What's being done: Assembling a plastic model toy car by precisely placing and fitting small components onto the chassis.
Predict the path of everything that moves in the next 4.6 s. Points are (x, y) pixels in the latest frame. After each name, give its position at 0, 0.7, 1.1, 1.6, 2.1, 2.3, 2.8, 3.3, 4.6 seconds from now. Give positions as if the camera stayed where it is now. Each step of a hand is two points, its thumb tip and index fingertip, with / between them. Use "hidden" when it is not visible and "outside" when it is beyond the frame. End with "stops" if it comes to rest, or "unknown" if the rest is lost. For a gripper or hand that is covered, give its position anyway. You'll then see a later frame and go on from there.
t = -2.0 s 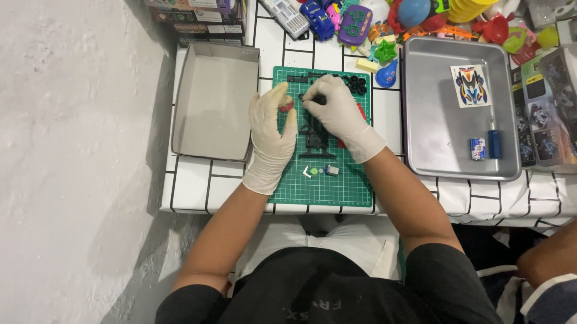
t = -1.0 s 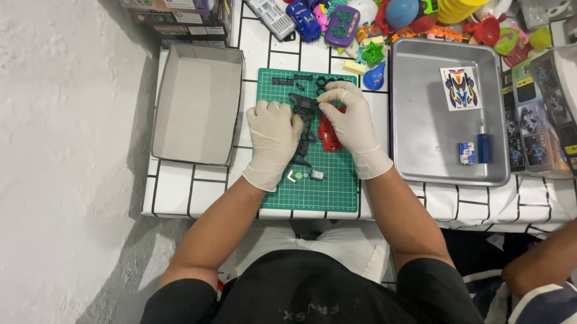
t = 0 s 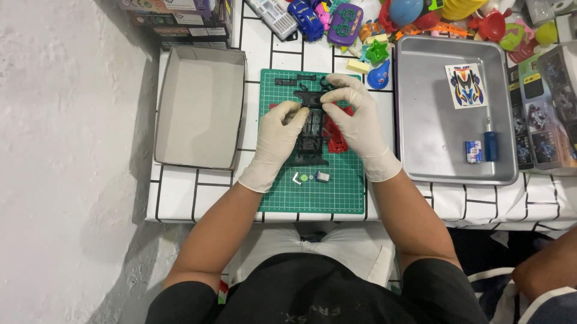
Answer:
left hand: (310, 111)/(307, 110) (307, 110)/(306, 109) (306, 111)/(305, 110) (306, 112)/(304, 112) (304, 109)/(303, 109) (304, 109)/(302, 107) (300, 110)/(298, 105) (282, 107)/(288, 98) (255, 125)/(251, 73)
right hand: (323, 104)/(322, 99) (319, 105)/(317, 105) (317, 106)/(316, 105) (315, 107)/(313, 108) (321, 109)/(313, 102) (316, 116)/(312, 92) (312, 129)/(312, 92) (314, 130)/(310, 97) (306, 97)/(298, 93)

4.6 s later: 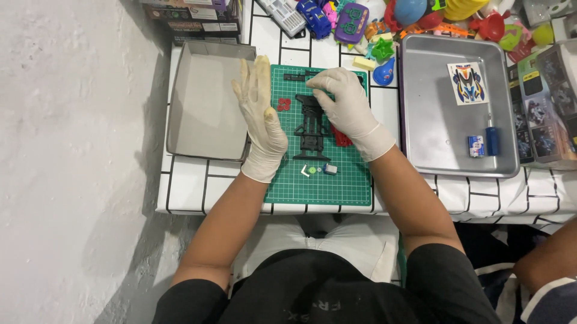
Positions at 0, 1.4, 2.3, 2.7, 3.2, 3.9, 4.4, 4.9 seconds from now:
flat black plastic bar piece: (294, 77) (297, 78) (322, 91) (318, 99) (314, 103) stops
left hand: (270, 110)/(265, 61) (278, 80)/(286, 79) (316, 97)/(320, 86) (310, 102)/(315, 92) (307, 107)/(308, 100) (306, 106)/(306, 102) (309, 103)/(302, 98) (306, 109)/(298, 105)
right hand: (315, 89)/(308, 85) (340, 82)/(336, 76) (327, 90)/(328, 81) (328, 101)/(326, 91) (326, 109)/(324, 102) (323, 109)/(322, 104) stops

